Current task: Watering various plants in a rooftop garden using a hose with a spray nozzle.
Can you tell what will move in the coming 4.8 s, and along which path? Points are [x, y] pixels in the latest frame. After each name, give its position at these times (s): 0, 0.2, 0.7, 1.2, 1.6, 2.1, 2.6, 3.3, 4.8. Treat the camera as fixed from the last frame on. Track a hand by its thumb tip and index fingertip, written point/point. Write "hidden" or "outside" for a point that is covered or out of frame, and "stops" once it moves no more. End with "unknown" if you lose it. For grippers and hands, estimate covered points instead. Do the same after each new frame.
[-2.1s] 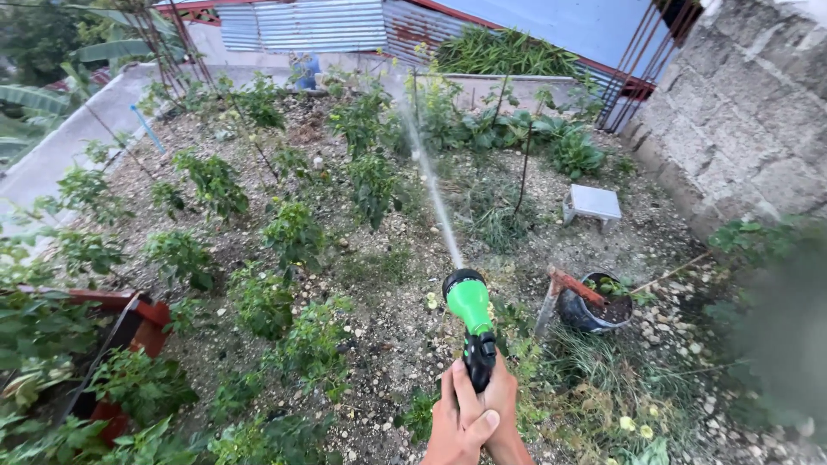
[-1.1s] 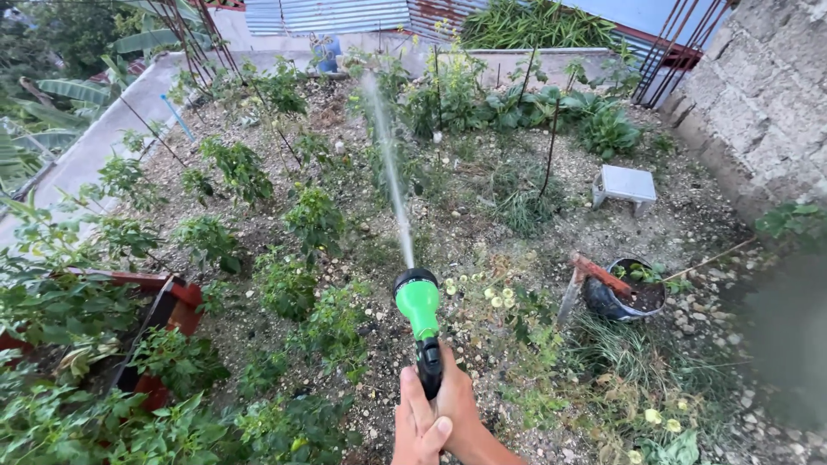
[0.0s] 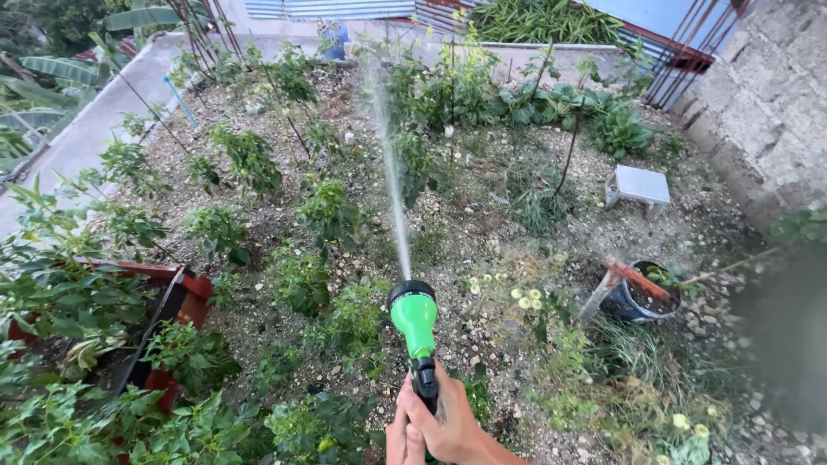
green and black hose spray nozzle: [417, 337] [415, 336] [427, 336] [442, 336] [506, 336] [549, 330] [596, 322] [606, 328] [434, 349]
left hand: [408, 427]/[407, 376] [410, 424]/[407, 372] [422, 422]/[420, 371] [433, 419]/[434, 372] [495, 413]/[485, 367] [545, 405]/[528, 360] [601, 390]/[575, 350] [618, 397]/[585, 356] [458, 443]/[434, 391]
right hand: [408, 395]/[409, 384] [408, 395]/[409, 384] [423, 392]/[424, 387] [435, 393]/[435, 382] [497, 385]/[487, 384] [543, 377]/[529, 380] [592, 367]/[574, 368] [610, 373]/[591, 373] [446, 407]/[442, 410]

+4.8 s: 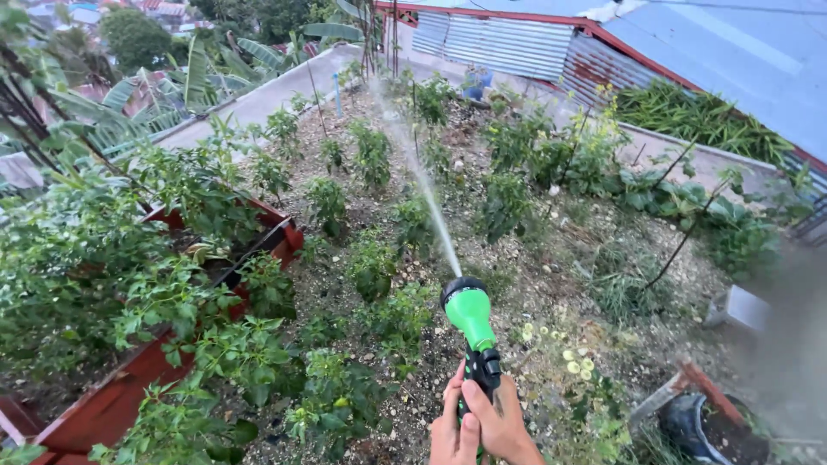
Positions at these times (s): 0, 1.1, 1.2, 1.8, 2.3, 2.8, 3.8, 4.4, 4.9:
green and black hose spray nozzle: [476, 335] [443, 338] [448, 342] [452, 347] [449, 352] [456, 353] [437, 355] [456, 353] [446, 345]
left hand: [468, 416]/[461, 372] [434, 420]/[430, 367] [440, 424]/[435, 371] [450, 427]/[442, 379] [456, 433]/[442, 385] [457, 435]/[446, 385] [445, 435]/[435, 393] [454, 439]/[445, 389] [449, 424]/[445, 383]
right hand: [468, 387]/[462, 391] [435, 390]/[426, 392] [440, 393]/[431, 395] [448, 398]/[438, 403] [451, 402]/[448, 411] [455, 406]/[446, 413] [441, 404]/[437, 414] [452, 407]/[452, 411] [448, 396]/[443, 397]

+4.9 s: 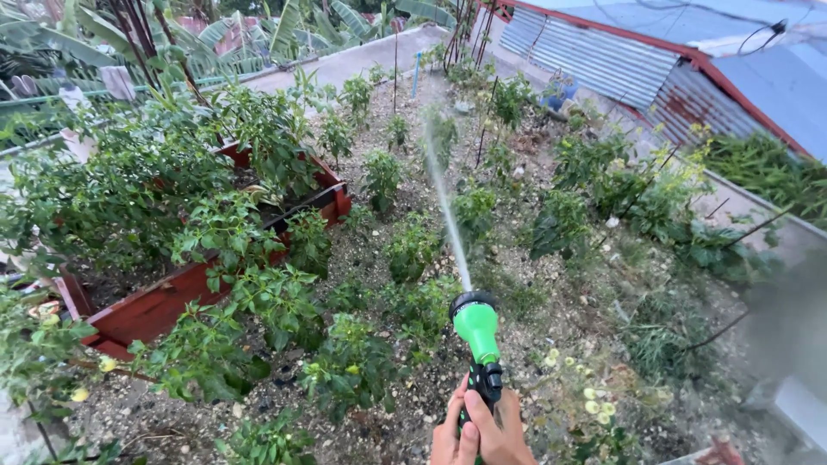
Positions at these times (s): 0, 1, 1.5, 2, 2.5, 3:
green and black hose spray nozzle: [481, 349] [464, 295] [497, 307] [582, 346] [656, 395] [697, 413]
left hand: [467, 426]/[469, 385] [431, 358]/[442, 325] [462, 370]/[470, 335] [554, 416]/[554, 378] outside/[625, 427] outside/[654, 436]
right hand: [471, 399]/[464, 398] [449, 339]/[446, 327] [482, 353]/[479, 343] [564, 392]/[549, 381] [633, 439]/[615, 428] [674, 454]/[652, 444]

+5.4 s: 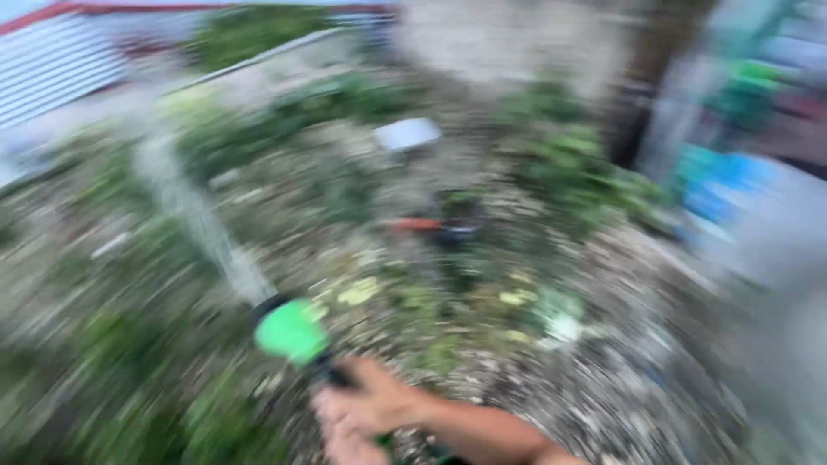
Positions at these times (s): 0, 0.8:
green and black hose spray nozzle: [304, 344] [316, 323]
left hand: [380, 420]/[361, 391] [359, 386]/[321, 363]
right hand: [324, 398]/[325, 396] [347, 359]/[333, 358]

